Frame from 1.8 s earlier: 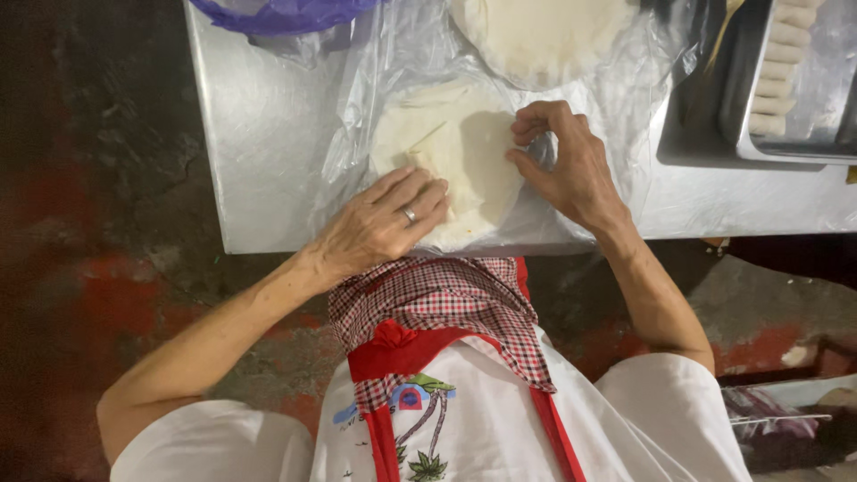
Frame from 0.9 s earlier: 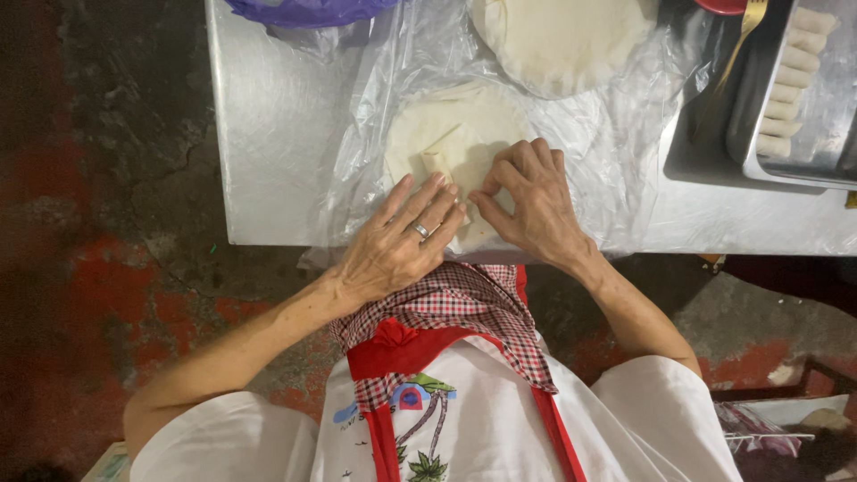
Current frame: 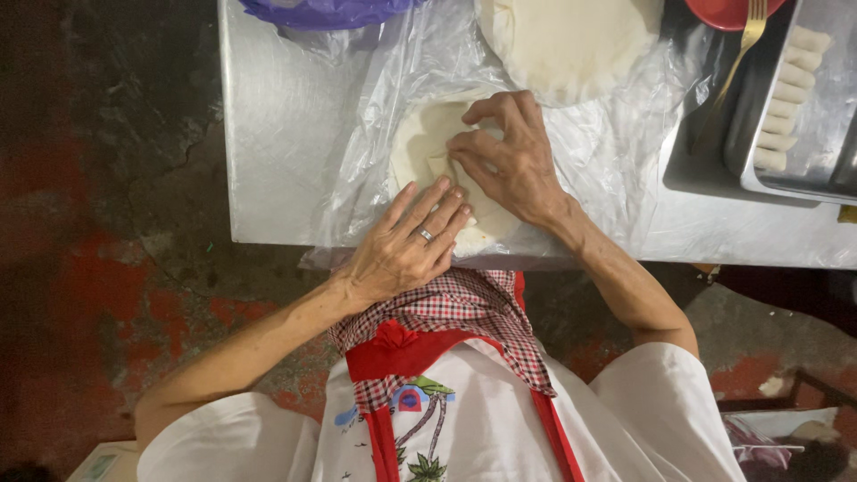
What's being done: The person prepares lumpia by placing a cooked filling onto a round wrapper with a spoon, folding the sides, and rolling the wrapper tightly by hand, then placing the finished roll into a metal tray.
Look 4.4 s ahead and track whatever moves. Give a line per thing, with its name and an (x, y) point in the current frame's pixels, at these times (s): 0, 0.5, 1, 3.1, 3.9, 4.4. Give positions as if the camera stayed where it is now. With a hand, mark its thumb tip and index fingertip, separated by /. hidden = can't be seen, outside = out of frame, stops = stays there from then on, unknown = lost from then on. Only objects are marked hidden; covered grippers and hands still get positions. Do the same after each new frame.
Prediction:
right hand: (456, 156)/(455, 144) (481, 170)/(456, 152) (483, 165)/(457, 153) (721, 46)/(708, 40) (465, 160)/(456, 143) (472, 155)/(464, 136)

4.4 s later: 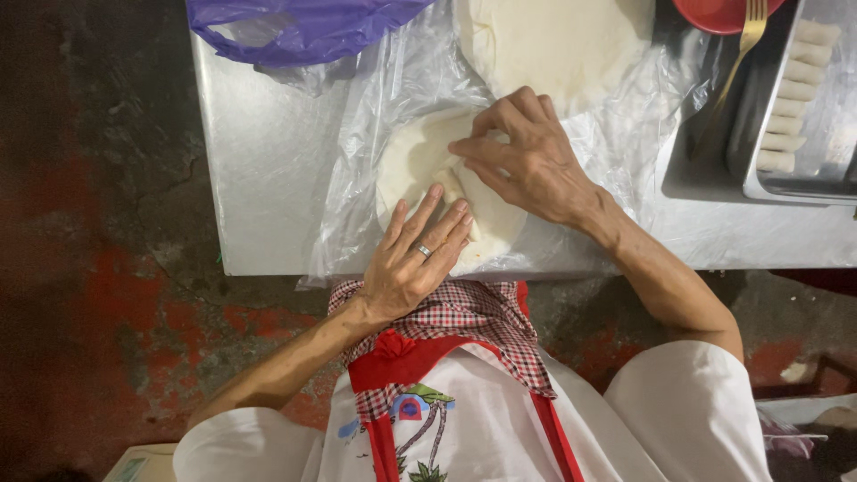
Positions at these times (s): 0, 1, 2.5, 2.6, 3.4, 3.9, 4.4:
left hand: (460, 245)/(469, 221) (465, 251)/(469, 221) (476, 267)/(474, 209) (476, 266)/(475, 207) (480, 268)/(466, 216) stops

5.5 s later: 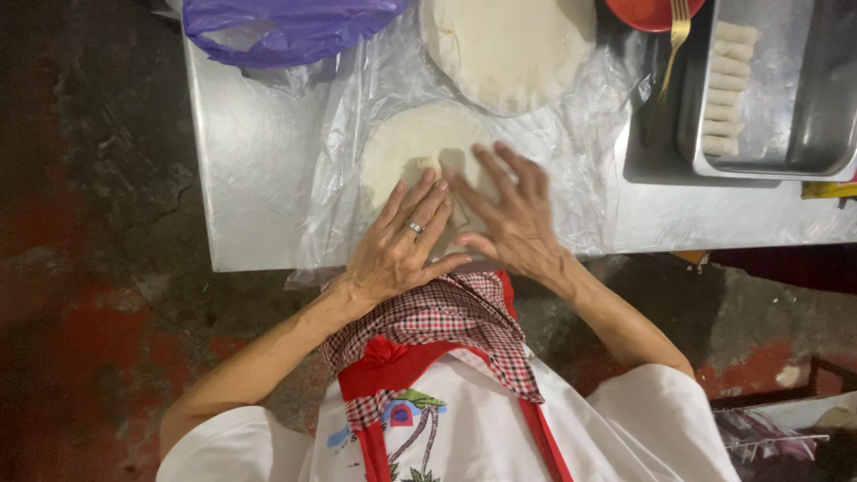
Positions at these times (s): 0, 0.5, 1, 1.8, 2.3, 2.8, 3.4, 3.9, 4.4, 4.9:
rolled lumpia: (443, 194) (445, 187) (446, 188) (452, 190) (452, 187) (446, 180) (456, 177) (474, 160) (511, 152) (527, 147)
left hand: (468, 261)/(446, 198) (468, 254)/(450, 200) (465, 254)/(449, 200) (457, 243)/(452, 198) (447, 235)/(456, 194) (454, 236)/(455, 191) (458, 229)/(477, 176) (488, 223)/(512, 156) (498, 115)/(537, 90) (445, 227)/(439, 194)
right hand: (455, 236)/(458, 173) (607, 18)/outside (707, 7)/outside (458, 253)/(466, 185) (478, 221)/(486, 196) (460, 219)/(469, 209) (477, 214)/(484, 205) (518, 228)/(525, 217) (526, 211)/(543, 192) (508, 159)/(524, 142)

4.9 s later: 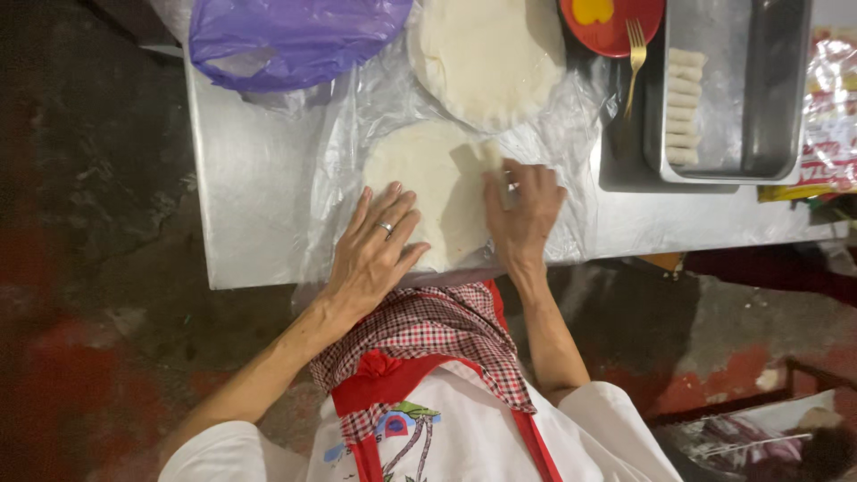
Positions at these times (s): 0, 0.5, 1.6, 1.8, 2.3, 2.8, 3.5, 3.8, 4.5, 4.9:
rolled lumpia: (498, 171) (441, 223) (464, 169) (458, 213) (457, 186) (460, 159) (741, 34) (701, 54) (696, 40) (724, 44)
left hand: (422, 248)/(416, 216) (459, 285)/(427, 210) (442, 284)/(391, 165) (469, 300)/(446, 220) (489, 252)/(474, 148) (436, 225)/(403, 140) (418, 231)/(370, 179) (417, 229)/(375, 184) (420, 227)/(382, 178) (417, 212)/(389, 156)
right hand: (483, 182)/(497, 166) (442, 229)/(438, 197) (464, 183)/(472, 146) (452, 203)/(454, 176) (516, 199)/(517, 172) (488, 177)/(500, 142) (730, 43)/(754, 27) (718, 57)/(720, 38) (725, 34)/(709, 23) (555, 167)/(567, 141)

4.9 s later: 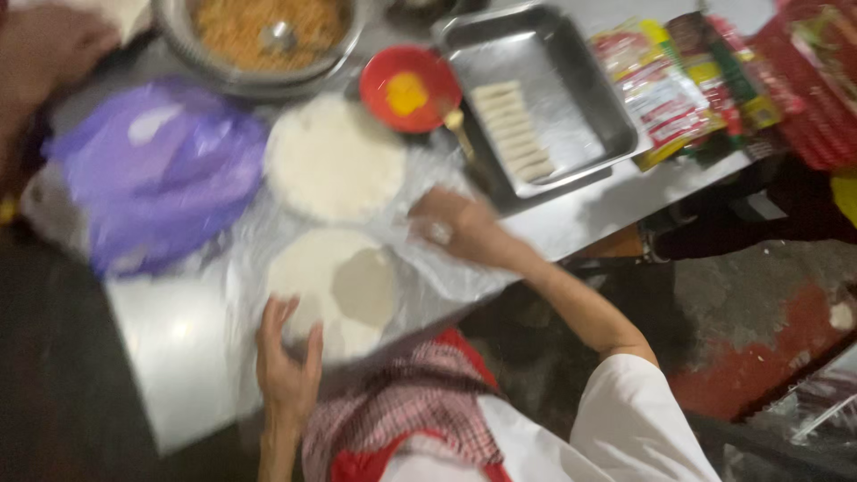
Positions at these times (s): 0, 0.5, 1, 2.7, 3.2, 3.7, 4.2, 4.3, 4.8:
thin round lumpia wrapper: (332, 295) (332, 295) (336, 286) (359, 217) (350, 220) (340, 223) (327, 273) stops
left hand: (315, 328)/(269, 296) (318, 352)/(278, 304) (299, 336)/(303, 298) (318, 228)/(317, 217) unknown
right hand: (413, 240)/(409, 217) (370, 338)/(357, 314) (369, 333)/(364, 324) (388, 176)/(384, 180) unknown

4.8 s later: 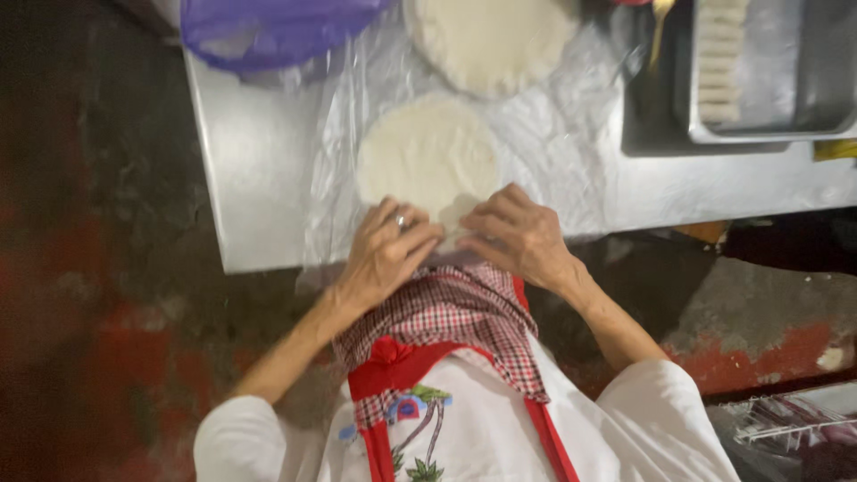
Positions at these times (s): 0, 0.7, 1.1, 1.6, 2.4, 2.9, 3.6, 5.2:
thin round lumpia wrapper: (428, 169) (425, 186) stops
left hand: (432, 242)/(434, 232) (430, 259)/(430, 254) (426, 260)/(427, 251) (426, 262)/(430, 253) (430, 262)/(435, 253) (426, 255)/(429, 246) (428, 252)/(431, 241) (442, 259)/(443, 248)
right hand: (469, 235)/(470, 217) outside outside outside outside outside outside outside

